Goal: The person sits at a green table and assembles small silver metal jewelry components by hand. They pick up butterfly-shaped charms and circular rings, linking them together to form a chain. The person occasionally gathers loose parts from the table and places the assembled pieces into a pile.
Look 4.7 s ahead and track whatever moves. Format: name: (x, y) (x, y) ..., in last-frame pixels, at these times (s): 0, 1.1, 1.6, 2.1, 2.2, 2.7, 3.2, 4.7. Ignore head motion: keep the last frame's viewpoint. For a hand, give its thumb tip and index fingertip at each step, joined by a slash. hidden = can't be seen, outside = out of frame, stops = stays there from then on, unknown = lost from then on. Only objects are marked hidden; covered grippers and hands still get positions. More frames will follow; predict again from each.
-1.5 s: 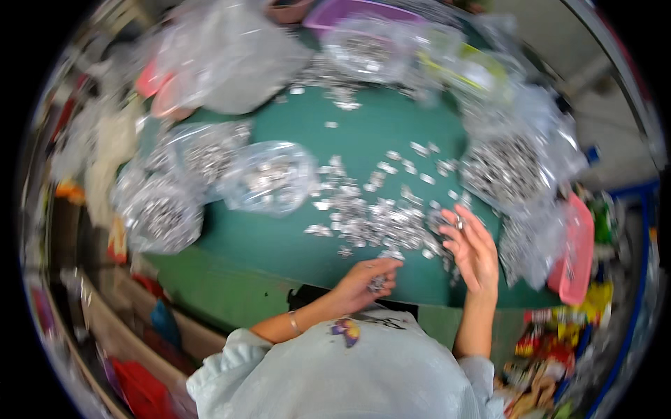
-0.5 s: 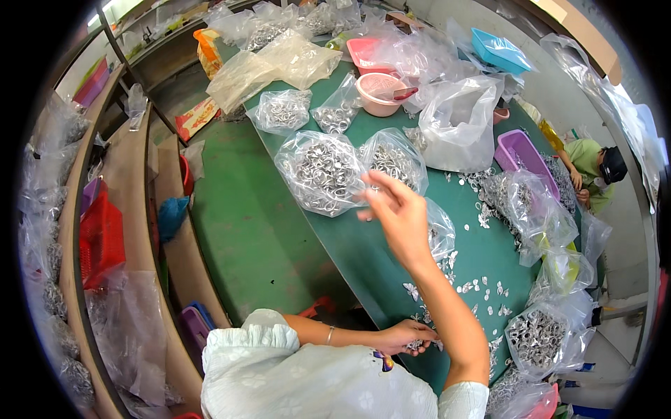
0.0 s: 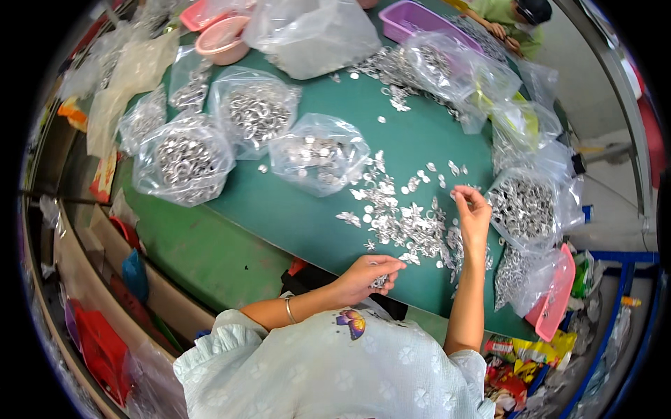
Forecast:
handful of silver rings: (380, 281) (393, 268) (390, 281) (387, 280) (387, 280) (390, 276) (389, 283) (128, 158)
left hand: (398, 264)/(404, 268) (396, 244)/(415, 258) (403, 259)/(414, 272) (395, 256)/(406, 270) (398, 259)/(407, 270) (400, 255)/(411, 260) (402, 273)/(409, 268) (115, 150)/(119, 147)
right hand: (454, 195)/(454, 188) (427, 234)/(430, 229) (459, 256)/(464, 251) (418, 214)/(424, 211) (419, 213)/(426, 208) (436, 245)/(439, 243) (444, 254)/(450, 251) (409, 253)/(406, 252)

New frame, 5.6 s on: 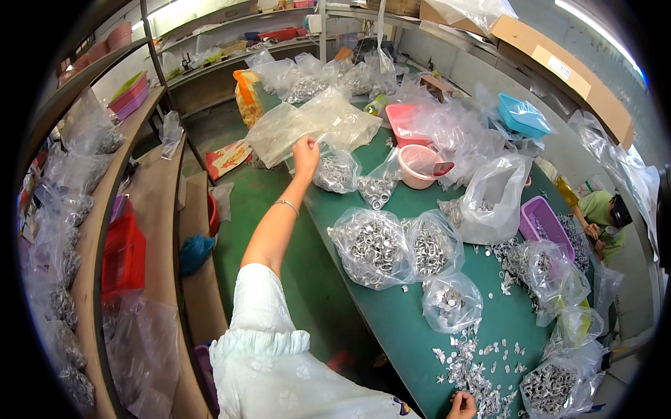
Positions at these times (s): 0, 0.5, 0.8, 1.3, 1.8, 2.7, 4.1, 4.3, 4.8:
small clear plastic bag of silver rings: (334, 170) (332, 170) (335, 153) (339, 171) stops
left hand: (316, 144)/(314, 144) (336, 184)/(338, 195) (330, 135)/(330, 145) (333, 255)/(332, 244) (448, 361)/(458, 357) (456, 359)/(464, 344) (458, 388)/(471, 382) (465, 389)/(476, 379) (461, 390)/(465, 397)
right hand: (460, 394)/(459, 393) (460, 399)/(458, 397) (463, 401)/(461, 401) (467, 395)/(488, 385) (482, 393)/(493, 387) (493, 403)/(497, 395) (496, 384)/(495, 386) (483, 375)/(487, 379) (493, 377)/(492, 380)

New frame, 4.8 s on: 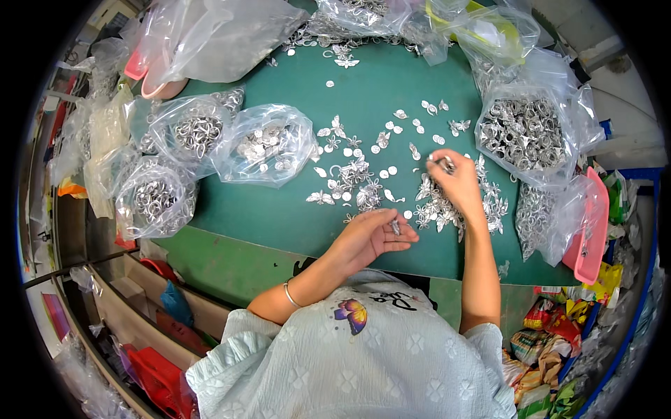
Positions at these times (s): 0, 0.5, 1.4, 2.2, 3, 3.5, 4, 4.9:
handful of silver winged charms: (395, 226) (394, 233) (388, 233) (382, 235) (370, 248) (366, 247) (366, 263) (368, 273)
left hand: (391, 215)/(406, 219) (393, 204)/(410, 212) (388, 205)/(412, 205) (382, 209)/(407, 209) (382, 228)/(398, 234) (375, 229)/(388, 237) (375, 244)/(389, 248) (382, 255)/(393, 264)
right hand: (429, 164)/(434, 167) (416, 217)/(420, 196) (419, 192)/(421, 184) (436, 169)/(434, 168) (433, 72)/(419, 68) (429, 77)/(421, 68) (400, 196)/(400, 183) (357, 202)/(357, 197)

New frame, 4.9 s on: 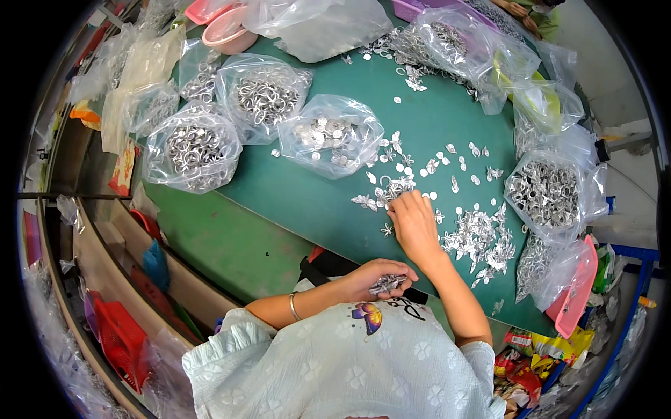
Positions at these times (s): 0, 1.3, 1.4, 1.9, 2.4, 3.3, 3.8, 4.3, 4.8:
handful of silver winged charms: (388, 283) (409, 285) (406, 287) (411, 282) (407, 282) (407, 282) (404, 281) (406, 278) (400, 280)
left hand: (406, 269)/(413, 280) (426, 269)/(428, 286) (424, 269)/(421, 289) (426, 256)/(426, 284) (425, 261)/(425, 281) (425, 262)/(426, 280) (422, 262)/(425, 278) (423, 259)/(424, 275) (419, 262)/(419, 278)
right hand: (392, 215)/(395, 210) (434, 241)/(461, 220) (421, 238)/(437, 217) (491, 230)/(495, 225) (499, 238)/(501, 234) (490, 256)/(494, 250) (491, 240)/(497, 238) (518, 157)/(511, 154) (530, 231)/(525, 226)

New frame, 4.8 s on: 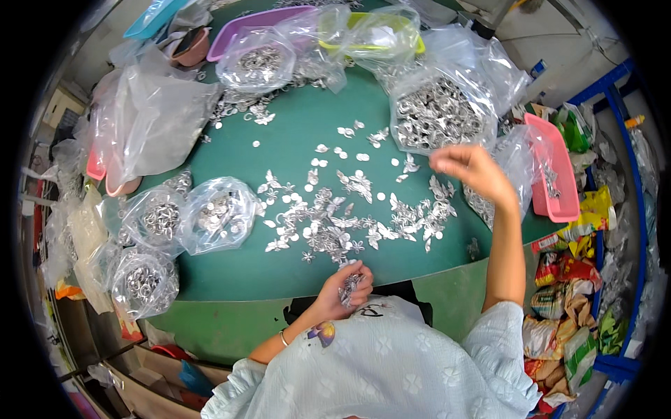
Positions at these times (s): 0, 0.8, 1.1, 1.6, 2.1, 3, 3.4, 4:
handful of silver winged charms: (349, 288) (365, 289) (364, 289) (363, 289) (374, 282) (370, 291) (367, 287) (363, 292)
left hand: (357, 263)/(365, 277) (375, 267)/(380, 280) (374, 266)/(378, 280) (373, 267)/(379, 279) (375, 251)/(403, 256) (385, 274)/(397, 270) (382, 271)/(394, 268) (369, 264)/(387, 283)
right hand: (438, 164)/(433, 162) (421, 213)/(426, 209) (459, 175)/(462, 173) (446, 176)/(448, 173) (423, 231)/(430, 228) (427, 225)/(429, 223) (397, 193)/(395, 188) (401, 175)/(397, 164)

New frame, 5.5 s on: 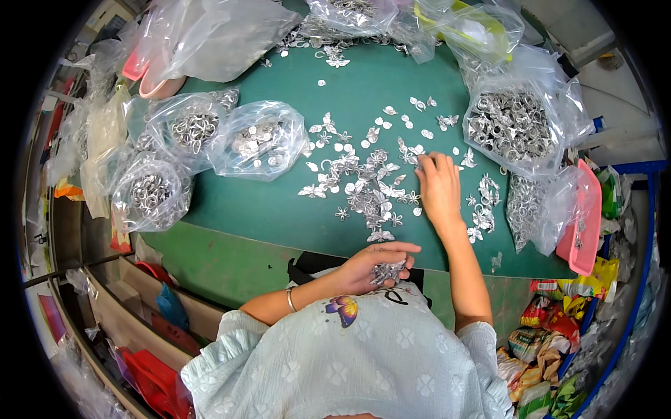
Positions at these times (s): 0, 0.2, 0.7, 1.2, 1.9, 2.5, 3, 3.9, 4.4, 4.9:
handful of silver winged charms: (387, 272) (386, 265) (383, 252) (377, 254) (367, 255) (367, 250) (367, 247) (362, 246) (368, 226) (179, 22)
left hand: (402, 253)/(417, 250) (399, 247)/(416, 239) (381, 219)/(402, 235) (373, 217)/(394, 246) (368, 230)/(383, 239) (367, 227)/(383, 233) (371, 224)/(382, 228) (359, 219)/(375, 218) (361, 200)/(376, 202) (166, 9)/(174, 7)
right hand: (418, 173)/(423, 161) (440, 174)/(439, 170) (428, 175)/(432, 165) (396, 193)/(399, 181) (390, 202)/(396, 189) (386, 208)/(388, 190) (397, 200)/(398, 183) (396, 202)/(399, 190) (394, 196)/(394, 192) (396, 199)/(395, 197)

